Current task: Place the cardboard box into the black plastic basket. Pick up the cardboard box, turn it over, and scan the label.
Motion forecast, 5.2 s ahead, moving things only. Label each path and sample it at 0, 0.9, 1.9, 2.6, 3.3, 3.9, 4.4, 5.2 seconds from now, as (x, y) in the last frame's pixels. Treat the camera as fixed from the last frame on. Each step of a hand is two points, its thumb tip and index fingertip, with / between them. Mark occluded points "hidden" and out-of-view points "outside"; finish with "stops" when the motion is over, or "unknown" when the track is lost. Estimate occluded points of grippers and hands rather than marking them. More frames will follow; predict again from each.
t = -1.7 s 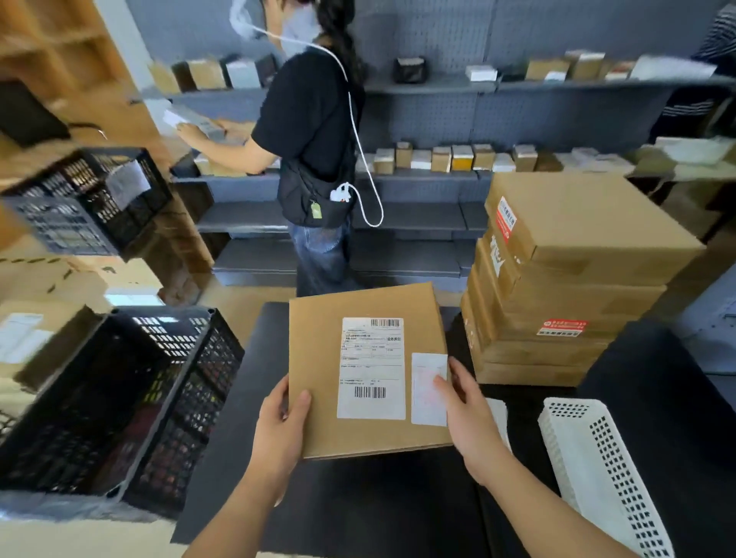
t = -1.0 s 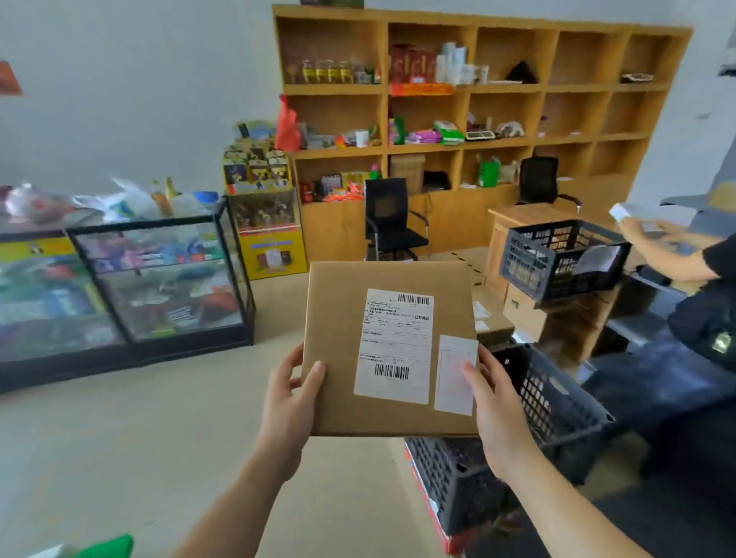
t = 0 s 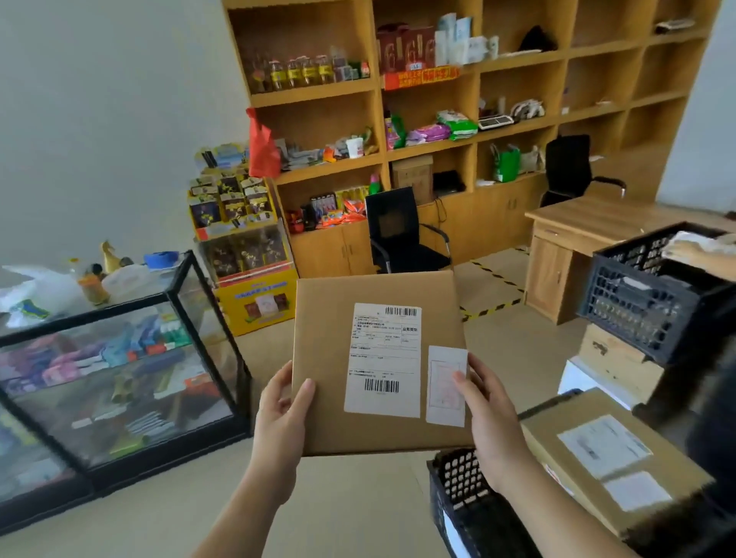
cardboard box with shipping label and upright sticker: (382, 364) (602, 401) (591, 391) hidden hidden hidden hidden hidden
left hand: (307, 379)/(294, 362) (558, 390)/(560, 383) (697, 343)/(720, 317) unknown
right hand: (457, 374)/(462, 353) (650, 470)/(687, 483) outside unknown

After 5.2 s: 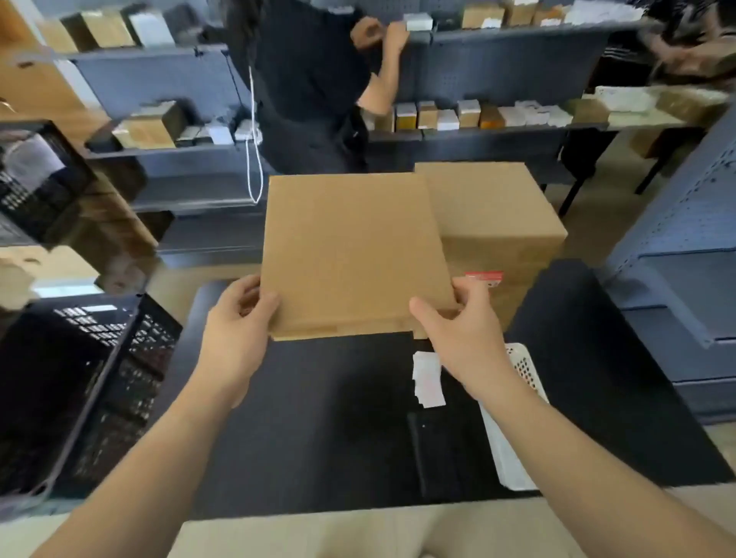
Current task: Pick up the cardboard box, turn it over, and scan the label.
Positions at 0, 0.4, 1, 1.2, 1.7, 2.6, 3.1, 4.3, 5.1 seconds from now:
cardboard box with shipping label and torn red seal: (354, 255) (333, 394) (344, 376) (322, 377) (316, 402) (334, 402) stops
black handheld scanner: (436, 453) (436, 453) (436, 453) (436, 453) (436, 453) (429, 438) (429, 437) (410, 412) (388, 414)
left hand: (270, 292)/(267, 273) (268, 444)/(270, 419) (313, 383)/(315, 377) (318, 372)/(308, 364) (275, 405)/(268, 382) (297, 448)/(304, 429) (296, 453)/(300, 436) (293, 460)/(298, 433) (293, 452)/(303, 430)
right hand: (414, 301)/(446, 279) (360, 440)/(388, 409) (334, 416)/(396, 367) (314, 417)/(345, 377) (353, 422)/(383, 408) (405, 440)/(452, 428) (408, 441)/(453, 435) (393, 424)/(422, 421) (371, 423)/(409, 401)

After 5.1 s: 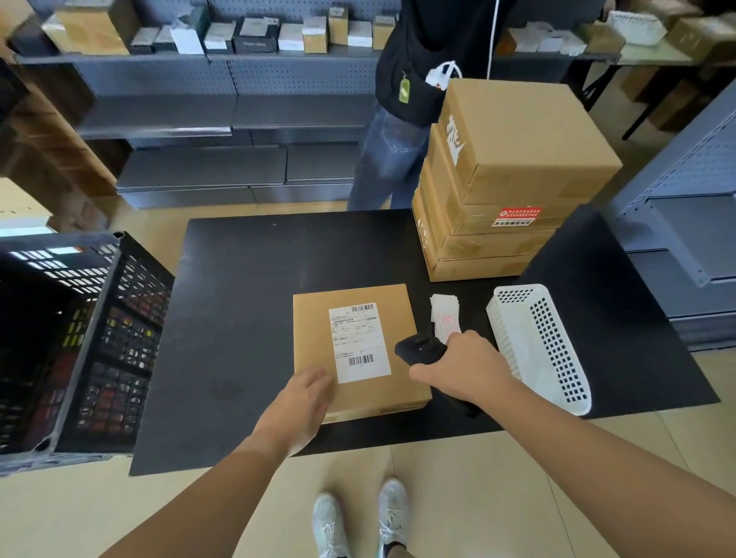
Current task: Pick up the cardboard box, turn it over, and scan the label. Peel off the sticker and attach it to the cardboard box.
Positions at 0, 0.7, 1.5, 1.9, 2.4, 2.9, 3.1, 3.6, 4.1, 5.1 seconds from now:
black handheld scanner: (428, 356) (448, 360) (452, 380) (471, 382) stops
white sticker with red stamp: hidden hidden (450, 328) (450, 328) (450, 328) (456, 325) (469, 289) (430, 85) outside outside
left hand: (323, 396)/(331, 375) (322, 398)/(330, 372) (321, 406)/(330, 381) (414, 334)/(413, 320) (444, 315)/(442, 299) (461, 300)/(465, 282) (476, 266)/(477, 264) (424, 14)/(426, 43) outside outside
right hand: (413, 365)/(445, 343) (433, 375)/(465, 360) (431, 380)/(467, 374) (462, 341)/(472, 339) (459, 342)/(467, 345) (470, 324)/(472, 326) (480, 286)/(481, 288) (483, 45)/(500, 15) outside outside

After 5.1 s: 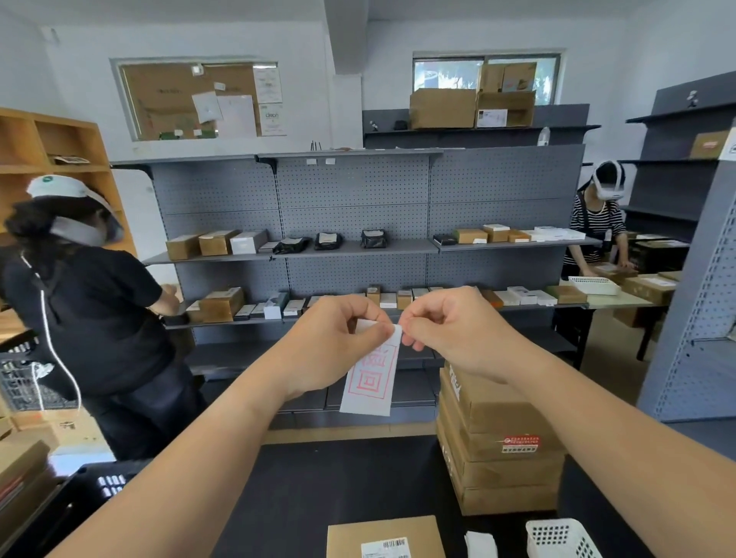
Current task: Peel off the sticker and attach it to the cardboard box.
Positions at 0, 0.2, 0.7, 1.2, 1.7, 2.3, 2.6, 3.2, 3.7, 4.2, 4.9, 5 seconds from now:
white sticker with red stamp: (373, 368) (370, 371) (391, 348) (408, 363) (468, 380) (547, 513) (536, 521) (514, 530) (459, 540) outside outside outside
translucent sticker backing paper: hidden hidden hidden hidden hidden (605, 555) outside outside hidden hidden hidden hidden
left hand: (394, 323)/(393, 335) (395, 326)/(392, 341) (391, 325)/(376, 310) (409, 333)/(416, 342) (453, 373)/(464, 382) (518, 491)/(528, 502) (519, 508)/(528, 515) (502, 518)/(510, 525) (432, 530)/(450, 540) outside outside outside
right hand: (406, 321)/(400, 335) (410, 326)/(402, 339) (416, 324)/(407, 337) (419, 339)/(411, 345) (482, 383)/(479, 391) outside outside outside (473, 535)/(468, 538) outside outside outside

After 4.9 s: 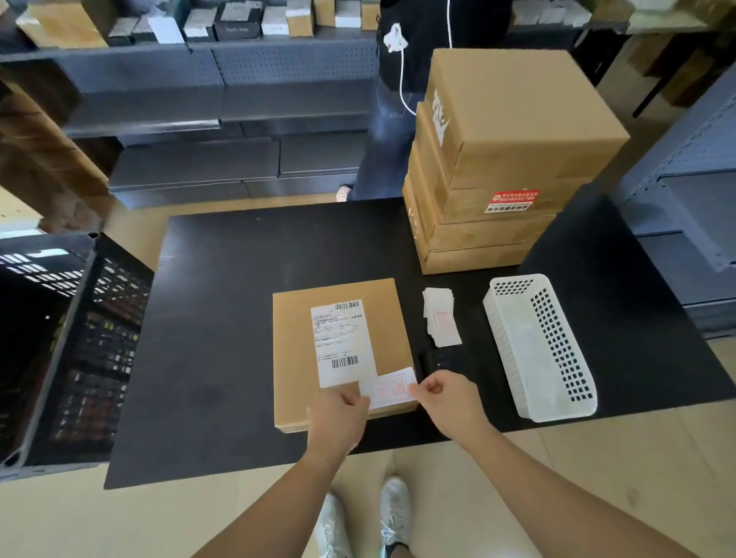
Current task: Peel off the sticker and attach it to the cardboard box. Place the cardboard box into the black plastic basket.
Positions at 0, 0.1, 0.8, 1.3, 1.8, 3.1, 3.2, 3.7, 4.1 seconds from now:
cardboard box with shipping label and torn red seal: (343, 352) (343, 352) (343, 352) (343, 352) (344, 353) outside outside hidden outside
white sticker with red stamp: (388, 389) (387, 389) (389, 391) (389, 390) (387, 390) outside outside outside outside
left hand: (362, 401)/(361, 419) (359, 399)/(361, 420) (366, 392)/(368, 379) (362, 395)/(361, 382) (291, 364)/(277, 359) outside outside unknown
right hand: (412, 387)/(419, 394) (410, 387)/(418, 394) (407, 390)/(405, 372) (416, 393)/(413, 369) (396, 358)/(407, 340) outside outside outside outside

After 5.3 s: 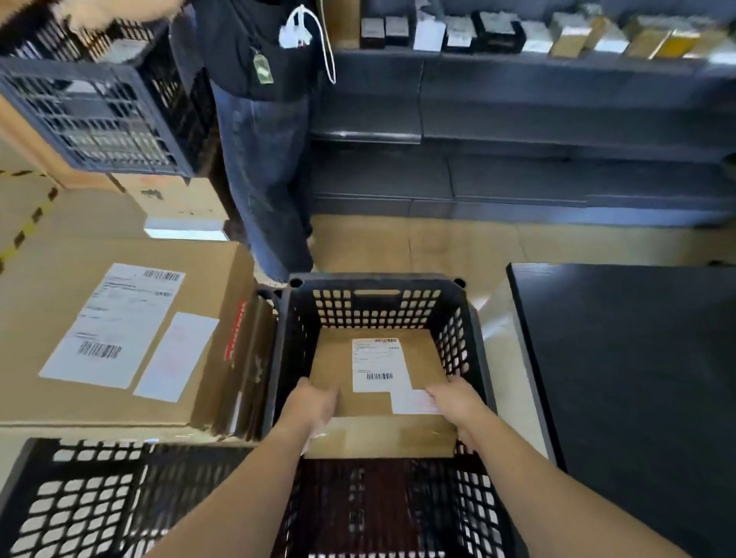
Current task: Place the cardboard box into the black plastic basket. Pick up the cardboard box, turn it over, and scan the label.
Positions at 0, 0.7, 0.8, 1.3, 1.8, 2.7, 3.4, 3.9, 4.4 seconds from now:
cardboard box with shipping label and torn red seal: (378, 385) (373, 379) (373, 379) (386, 399) hidden hidden hidden hidden hidden
white sticker with red stamp: (415, 402) (400, 418) (400, 418) (429, 440) hidden hidden hidden hidden hidden
left hand: (335, 380)/(316, 384) (338, 397)/(320, 388) (339, 398)/(317, 389) (359, 309)/(358, 295) unknown
right hand: (428, 390)/(427, 388) (416, 395)/(429, 380) (415, 396)/(434, 377) (406, 309)/(421, 269) unknown

